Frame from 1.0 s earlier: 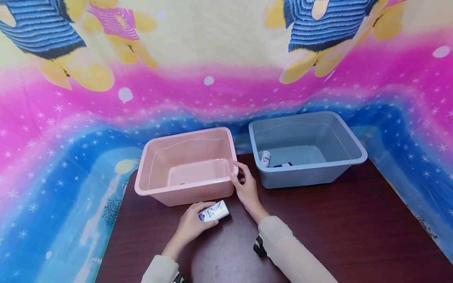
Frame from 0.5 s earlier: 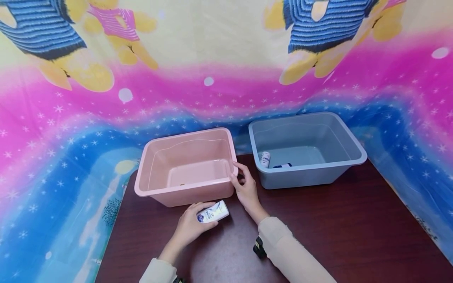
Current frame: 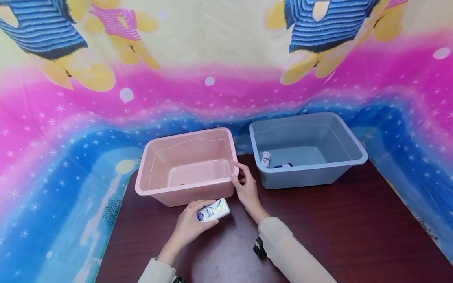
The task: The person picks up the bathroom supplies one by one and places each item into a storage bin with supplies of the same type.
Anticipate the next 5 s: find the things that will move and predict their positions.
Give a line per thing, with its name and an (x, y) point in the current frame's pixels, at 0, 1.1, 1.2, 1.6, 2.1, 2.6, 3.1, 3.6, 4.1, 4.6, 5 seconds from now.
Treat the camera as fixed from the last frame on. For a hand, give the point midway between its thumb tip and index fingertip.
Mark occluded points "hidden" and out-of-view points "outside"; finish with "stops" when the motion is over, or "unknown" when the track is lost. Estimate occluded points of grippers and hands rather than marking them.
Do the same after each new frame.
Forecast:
white tube with blue cap: (212, 211) (204, 207) (203, 206) (196, 202) (193, 196) (194, 189) (192, 183) (190, 174) (191, 166) (191, 163) (192, 162)
left hand: (219, 213) (212, 207) (211, 206) (204, 202) (201, 195) (202, 188) (200, 182) (198, 173) (198, 165) stops

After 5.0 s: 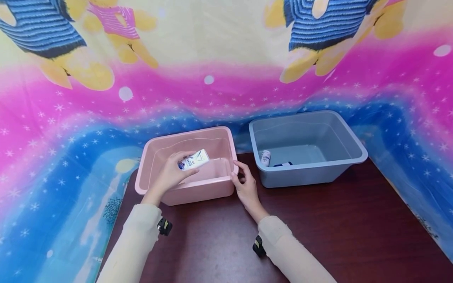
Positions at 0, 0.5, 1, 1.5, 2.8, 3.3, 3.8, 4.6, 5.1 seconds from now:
white tube with blue cap: (192, 161) (193, 162) (192, 163) (192, 164) (193, 167) (215, 172) stops
left hand: (198, 160) (200, 162) (199, 163) (200, 164) (198, 162) (195, 159) (192, 159) (193, 167) (199, 176)

